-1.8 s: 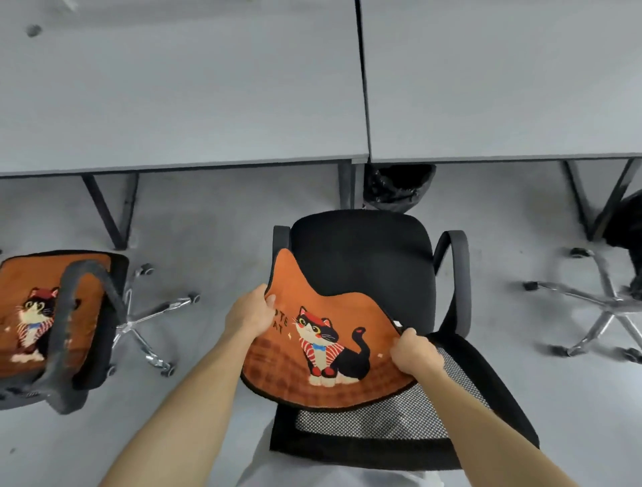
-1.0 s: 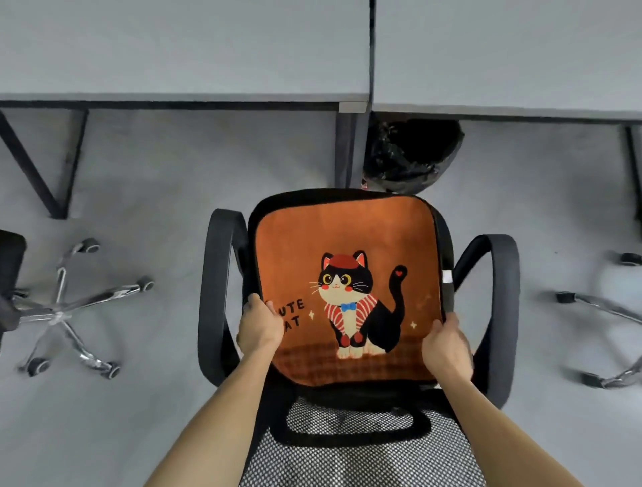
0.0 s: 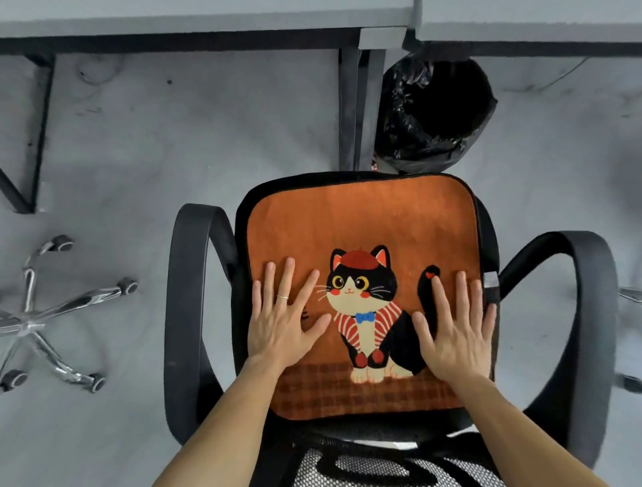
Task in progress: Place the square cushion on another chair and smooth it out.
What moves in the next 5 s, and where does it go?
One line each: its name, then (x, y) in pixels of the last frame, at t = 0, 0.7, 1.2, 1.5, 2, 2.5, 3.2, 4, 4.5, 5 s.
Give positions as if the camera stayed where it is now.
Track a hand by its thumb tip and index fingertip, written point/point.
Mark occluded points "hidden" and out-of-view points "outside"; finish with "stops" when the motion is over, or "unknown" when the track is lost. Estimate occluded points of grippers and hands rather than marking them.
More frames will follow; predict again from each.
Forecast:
left hand: (325, 313)/(307, 270) (353, 234)/(339, 185) (354, 260)/(337, 214) (344, 419)/(341, 333) (335, 424)/(339, 332) (252, 318)/(246, 318) (244, 301)/(244, 306) (298, 314)/(254, 284) (394, 453)/(365, 415) unknown
right hand: (420, 314)/(440, 280) (394, 203)/(412, 171) (412, 241)/(475, 212) (379, 392)/(453, 337) (389, 423)/(448, 339) (479, 337)/(493, 335) (482, 342)/(483, 348) (474, 347)/(483, 328) (481, 469)/(453, 415) unknown

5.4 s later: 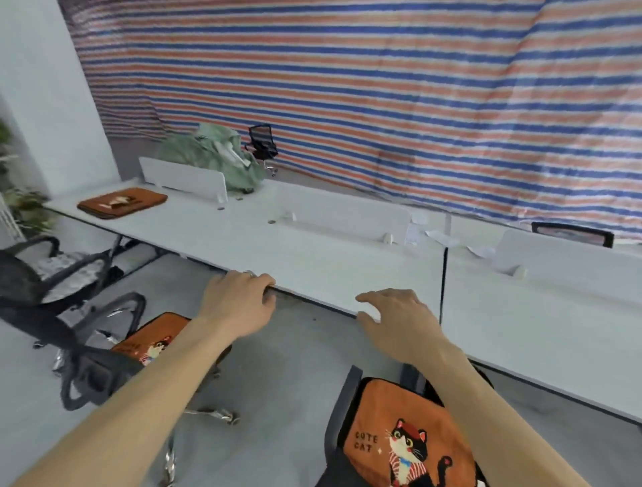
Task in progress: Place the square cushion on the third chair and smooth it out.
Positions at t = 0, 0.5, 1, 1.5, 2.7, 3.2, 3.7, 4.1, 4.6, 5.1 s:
orange square cat cushion: (122, 201) (122, 201) (122, 201) (122, 201) (122, 201) (122, 201) (122, 201) (123, 198) (126, 187) (144, 226)
left hand: (274, 292)/(275, 280) outside outside outside (67, 203)/(75, 202) (112, 209)/(117, 206) (106, 216)/(115, 214) (106, 212)/(111, 211) (128, 183)/(132, 184) (129, 223)/(132, 223)
right hand: (363, 309)/(355, 292) (78, 279)/(82, 259) outside outside (103, 209)/(113, 208) (145, 216)/(158, 214) (149, 219)/(163, 217) (149, 220)/(162, 217) (158, 191)/(155, 205) (158, 234)/(161, 236)

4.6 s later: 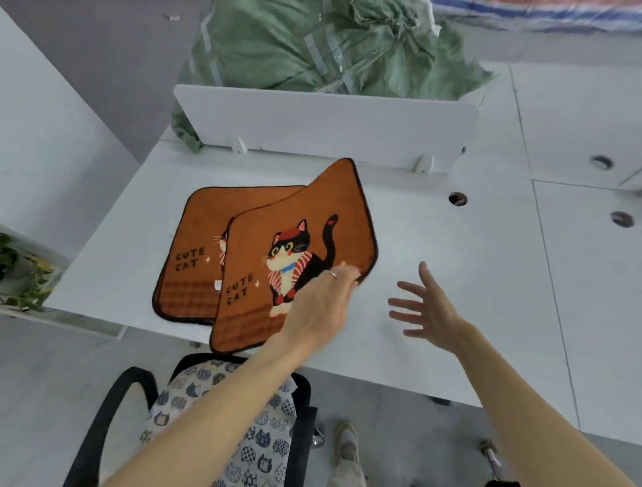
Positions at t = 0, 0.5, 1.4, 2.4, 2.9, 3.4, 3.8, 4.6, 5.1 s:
orange square cat cushion: (291, 259) (364, 333) (504, 392) hidden hidden hidden hidden hidden hidden
left hand: (349, 283)/(351, 275) (347, 352)/(335, 337) (401, 331)/(391, 332) unknown
right hand: (419, 263)/(394, 286) (456, 375)/(454, 369) outside unknown

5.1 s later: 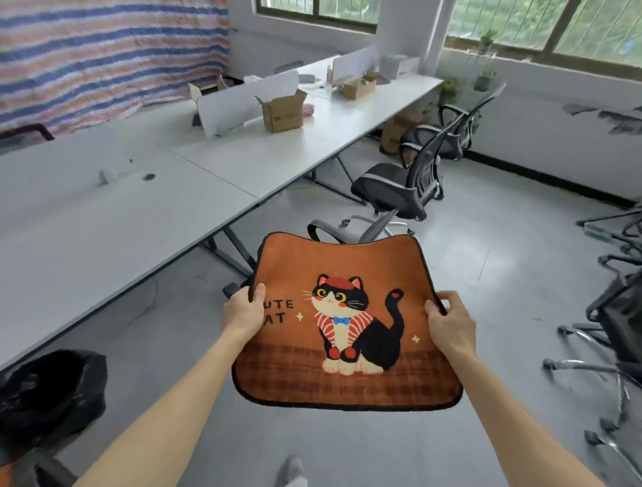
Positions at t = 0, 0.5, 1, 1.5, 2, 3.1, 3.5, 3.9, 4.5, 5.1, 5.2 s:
orange square cat cushion: (344, 321) (340, 254) (335, 263) (315, 264) (294, 274) (297, 283) stops
left hand: (260, 281)/(262, 303) (280, 264)/(280, 279) (297, 289)/(291, 298) (273, 285)/(274, 283) (278, 306)/(273, 301) (290, 292)/(274, 287) (290, 295)/(273, 290) (287, 276)/(283, 282) (273, 280)/(257, 275) (289, 289)/(274, 286) (301, 296)/(282, 293)
right hand: (432, 298)/(432, 295) (385, 205)/(384, 203) (345, 221)/(344, 220) (329, 233)/(331, 235) (319, 249)/(314, 246) (306, 272)/(300, 261) (305, 272)/(300, 261) (310, 270)/(315, 271) (280, 265)/(274, 257) (301, 277)/(307, 262) (310, 283)/(317, 267)

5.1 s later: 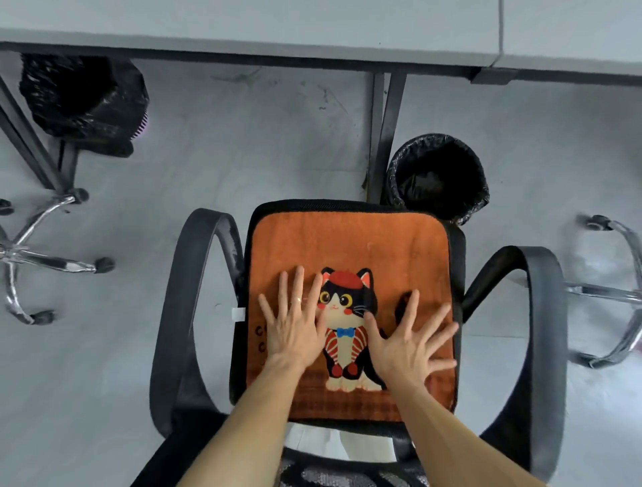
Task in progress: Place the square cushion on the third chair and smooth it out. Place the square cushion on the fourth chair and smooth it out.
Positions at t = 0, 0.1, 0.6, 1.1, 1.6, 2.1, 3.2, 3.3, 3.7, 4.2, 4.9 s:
left hand: (326, 308)/(315, 271) (327, 340)/(310, 299) (330, 409)/(300, 328) (305, 346)/(275, 311) (245, 327)/(244, 324) (244, 316)/(246, 322) (307, 333)/(254, 301) (310, 339)/(253, 301) (295, 353)/(267, 319) (271, 413)/(247, 320) unknown
right hand: (367, 313)/(416, 293) (366, 341)/(419, 323) (361, 371)/(418, 342) (408, 359)/(442, 343) (454, 349)/(467, 349) (446, 356)/(467, 356) (401, 340)/(443, 319) (398, 341)/(440, 317) (402, 360)/(408, 346) outside/(442, 391) unknown

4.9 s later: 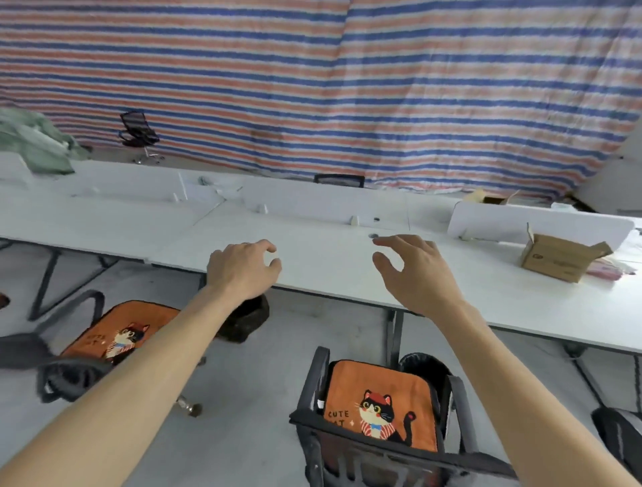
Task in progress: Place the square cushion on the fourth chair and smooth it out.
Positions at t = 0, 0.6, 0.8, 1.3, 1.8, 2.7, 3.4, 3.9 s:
left hand: (279, 255)/(275, 245) outside outside outside outside outside outside outside
right hand: (379, 252)/(374, 238) (47, 268)/(54, 247) outside outside outside outside outside outside

